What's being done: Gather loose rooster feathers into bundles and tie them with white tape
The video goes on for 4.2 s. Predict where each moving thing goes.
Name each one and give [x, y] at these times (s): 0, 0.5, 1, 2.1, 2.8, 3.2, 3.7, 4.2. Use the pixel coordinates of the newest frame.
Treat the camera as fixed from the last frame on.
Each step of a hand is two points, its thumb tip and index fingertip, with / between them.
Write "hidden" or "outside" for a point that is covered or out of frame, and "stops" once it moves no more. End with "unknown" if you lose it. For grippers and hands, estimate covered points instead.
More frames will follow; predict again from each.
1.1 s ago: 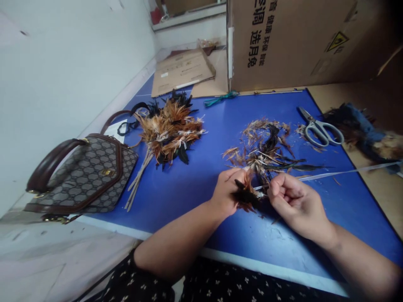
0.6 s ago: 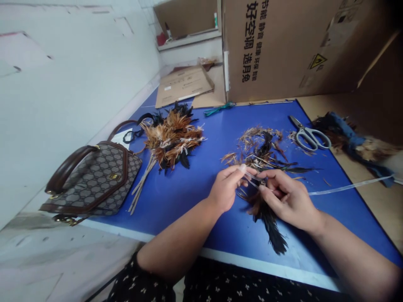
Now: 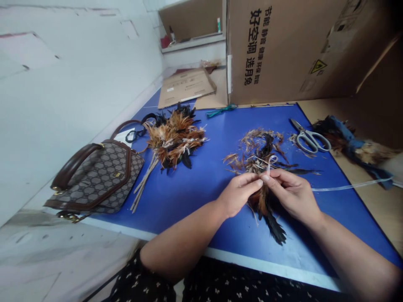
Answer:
small bundle of brown and black feathers: [264, 204] [255, 200] [250, 199] [253, 202] [247, 200] [247, 198] [240, 188] [243, 193]
white tape strip: [329, 190] [336, 188] [297, 171] [314, 203] [302, 200] [292, 189] [279, 176] [280, 174]
gray-handled scissors: [307, 138] [307, 138] [307, 138] [307, 138] [304, 136] [313, 179] [290, 203] [276, 194]
left hand: [264, 183]/[267, 178] [264, 181]/[259, 182] [257, 175]/[252, 184] [259, 177]/[255, 185] [255, 174]/[250, 182] [253, 174]/[249, 180] [245, 164]/[243, 169] [249, 167]/[248, 173]
right hand: [265, 179]/[262, 179] [274, 170]/[272, 171] [294, 171]/[294, 177] [399, 212]/[396, 210] [302, 142]/[309, 145] [303, 191]/[312, 195] [297, 207]/[289, 216] [284, 200]/[280, 209]

